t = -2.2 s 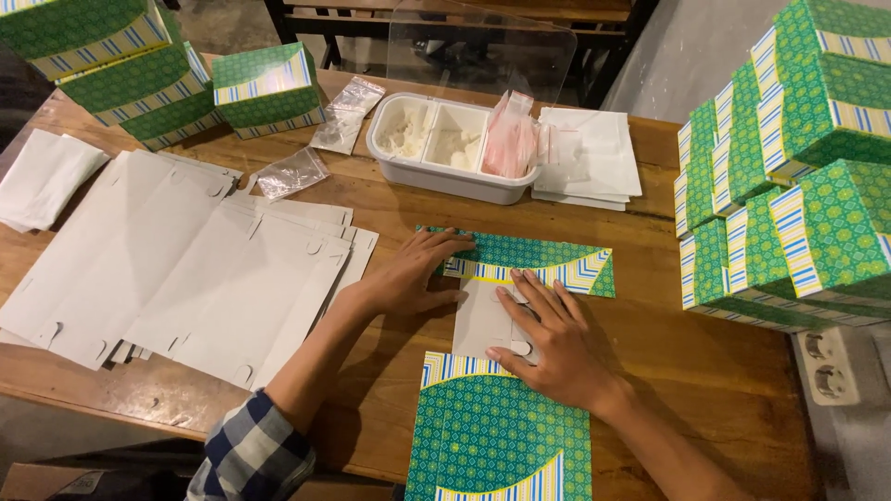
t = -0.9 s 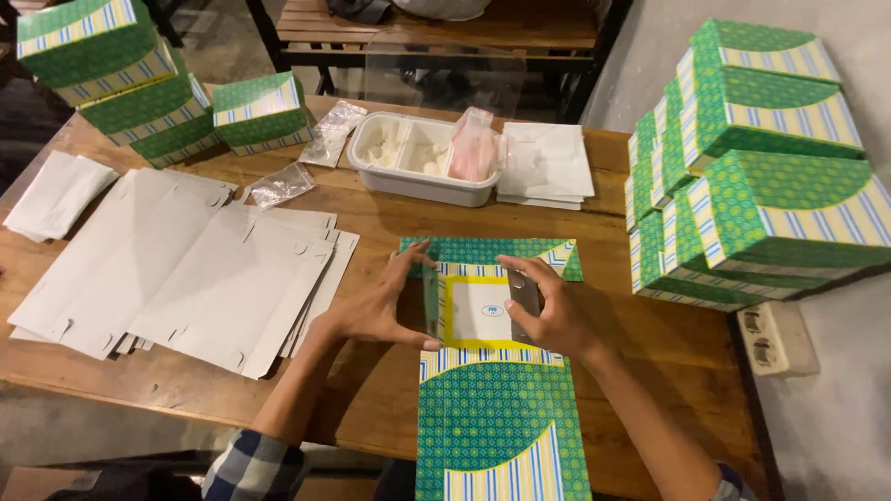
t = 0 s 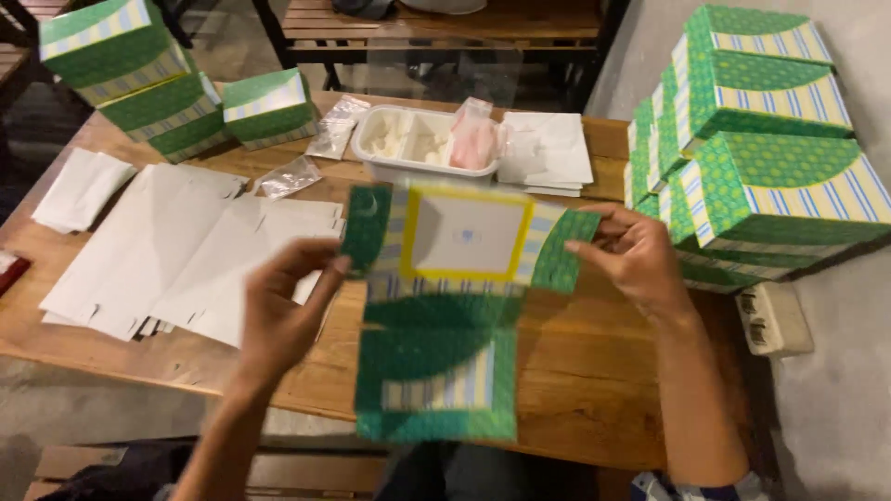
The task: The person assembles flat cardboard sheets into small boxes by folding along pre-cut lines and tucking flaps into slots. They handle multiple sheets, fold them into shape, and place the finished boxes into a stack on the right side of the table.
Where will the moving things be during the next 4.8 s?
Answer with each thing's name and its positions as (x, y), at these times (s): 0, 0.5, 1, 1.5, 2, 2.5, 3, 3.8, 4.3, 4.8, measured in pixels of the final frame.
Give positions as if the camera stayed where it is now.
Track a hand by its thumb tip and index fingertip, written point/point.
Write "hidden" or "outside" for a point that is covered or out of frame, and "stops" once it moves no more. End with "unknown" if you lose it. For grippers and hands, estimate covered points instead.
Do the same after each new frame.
green patterned cardboard box blank: (445, 303) (440, 278) (417, 328) (424, 332) (429, 332) (432, 320) (414, 308) (417, 314) stops
left hand: (350, 265)/(350, 246) (342, 444)/(381, 420) (435, 374)/(453, 365) (462, 444)/(469, 416) (463, 404)/(498, 298) (491, 389)/(502, 278) (468, 386)/(487, 258) (489, 401)/(511, 276) (495, 392)/(511, 277) (496, 395)/(509, 277)
right hand: (569, 251)/(576, 214) (586, 244)/(566, 228) (516, 262)/(490, 262) (550, 273)/(549, 236) (559, 402)/(584, 373) (558, 378)/(571, 359) (497, 378)/(488, 355) (499, 416)/(513, 365) (509, 349)/(518, 307) (518, 282)/(522, 250)

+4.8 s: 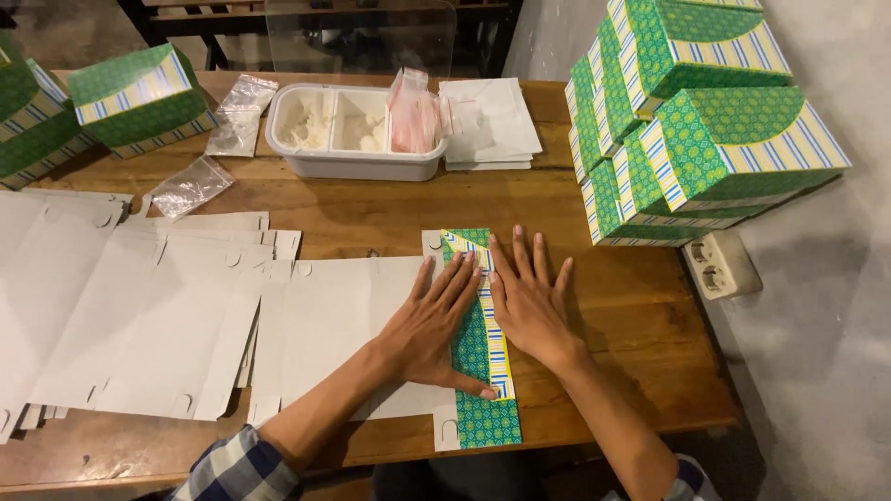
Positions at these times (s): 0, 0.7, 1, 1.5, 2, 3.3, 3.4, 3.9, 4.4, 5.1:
green patterned cardboard box blank: (393, 338) (386, 341) (388, 341) (389, 340) (388, 339) (390, 339) (392, 341) (394, 344) (445, 353) (466, 353)
left hand: (496, 406)/(483, 272) (489, 403)/(485, 273) (488, 404)/(485, 271) (494, 407)/(482, 273) (495, 405)/(482, 272) (501, 394)/(474, 258) (498, 356)/(460, 246) (471, 312)/(436, 233) (497, 409)/(505, 292) (353, 424)/(359, 409)
right hand: (493, 275)/(489, 238) (511, 386)/(529, 335) (507, 361)/(533, 310) (496, 291)/(519, 253) (499, 289)/(518, 253) (496, 277)/(518, 236) (495, 287)/(496, 240) (515, 332)/(488, 320) (557, 323)/(569, 341) (587, 349)/(598, 349)

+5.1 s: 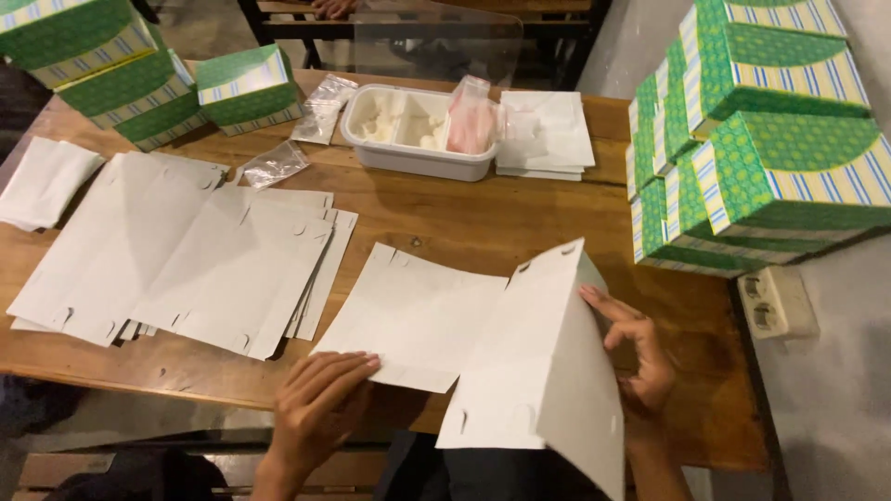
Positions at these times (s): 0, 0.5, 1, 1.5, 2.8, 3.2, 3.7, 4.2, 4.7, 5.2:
green patterned cardboard box blank: (480, 334) (455, 313) (447, 312) (440, 310) (438, 309) (427, 310) (422, 304) (419, 305) stops
left hand: (373, 381)/(379, 366) (321, 267)/(326, 249) (446, 271)/(450, 233) (515, 392)/(520, 281) (525, 385)/(516, 298) (507, 356)/(509, 263) (511, 360)/(514, 256) (507, 377)/(501, 260) stops
right hand: (594, 348)/(608, 352) (590, 351)/(607, 334) (545, 322)/(557, 316) (535, 313)/(546, 320) (584, 316)/(557, 304) (537, 341)/(517, 308) (517, 342)/(505, 310) (536, 343)/(547, 299) (500, 385)/(517, 333) (502, 330)/(516, 291)

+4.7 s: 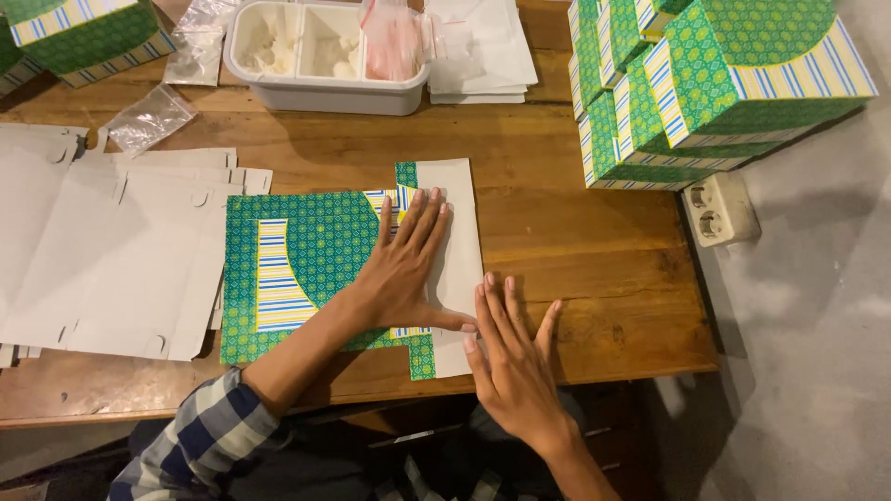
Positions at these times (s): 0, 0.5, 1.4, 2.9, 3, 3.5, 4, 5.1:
right hand: (466, 341)/(477, 283) (460, 282)/(469, 237) (475, 306)/(475, 255) (469, 239)/(462, 200) (467, 231)/(461, 195) (480, 317)/(476, 266) (482, 311)/(472, 264) (474, 311)/(468, 264)

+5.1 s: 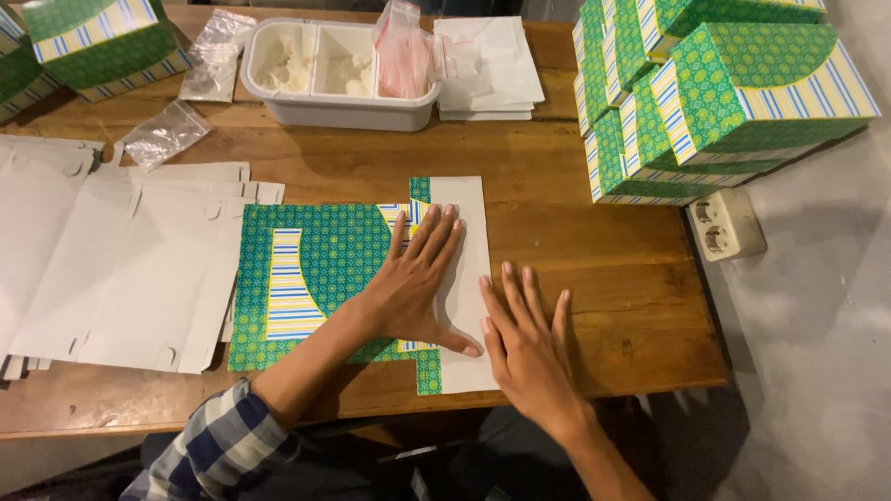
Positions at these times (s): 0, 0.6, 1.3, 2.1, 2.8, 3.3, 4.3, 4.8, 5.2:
green patterned cardboard box blank: (366, 285) (364, 285) (365, 284) (366, 284) (368, 289) (393, 291) (415, 315) (401, 254) (396, 238)
left hand: (475, 358)/(460, 221) (474, 359)/(462, 223) (475, 361)/(461, 226) (477, 359)/(461, 226) (472, 275)/(437, 194) (464, 252)/(435, 189) (343, 321)/(328, 228) (271, 203)/(335, 193) (341, 199)/(338, 176)
right hand: (484, 324)/(479, 277) (486, 354)/(487, 304) (480, 286)/(479, 243) (488, 307)/(479, 266) (492, 329)/(506, 279) (497, 292)/(496, 254) outside/(446, 477) (476, 410)/(429, 398) (466, 398)/(432, 381)

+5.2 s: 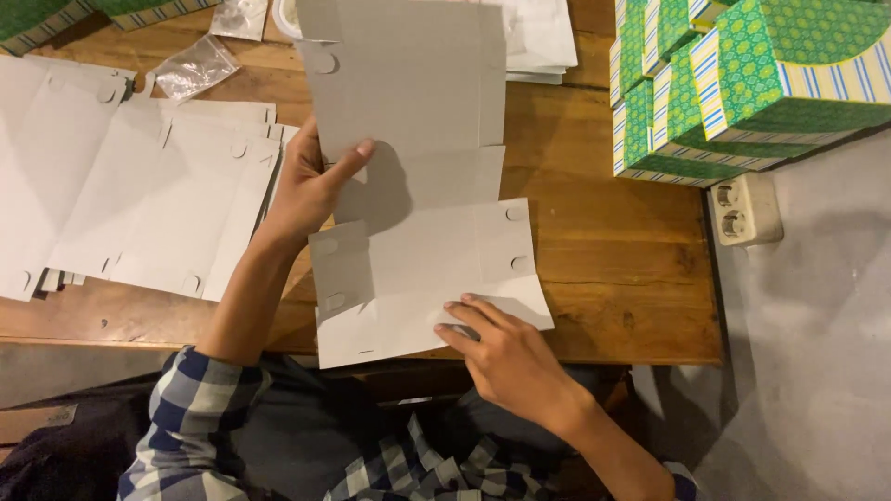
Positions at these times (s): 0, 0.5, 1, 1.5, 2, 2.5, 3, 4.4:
green patterned cardboard box blank: (418, 188) (387, 219) (407, 221) (432, 211) (482, 210) (484, 203) (421, 216) (415, 208)
left hand: (368, 144)/(367, 121) (335, 205)/(306, 171) (319, 287)/(283, 253) (308, 256)/(256, 222) (473, 263)/(465, 197) (485, 269)/(486, 188) (462, 262)/(473, 190) (464, 256)/(455, 163)
right hand: (470, 347)/(439, 329) (524, 269)/(501, 275) (548, 191)/(530, 189) (568, 186)/(552, 187) (604, 176)/(605, 178) (480, 185)/(497, 151) (455, 206)/(449, 165) (473, 196)/(474, 152)

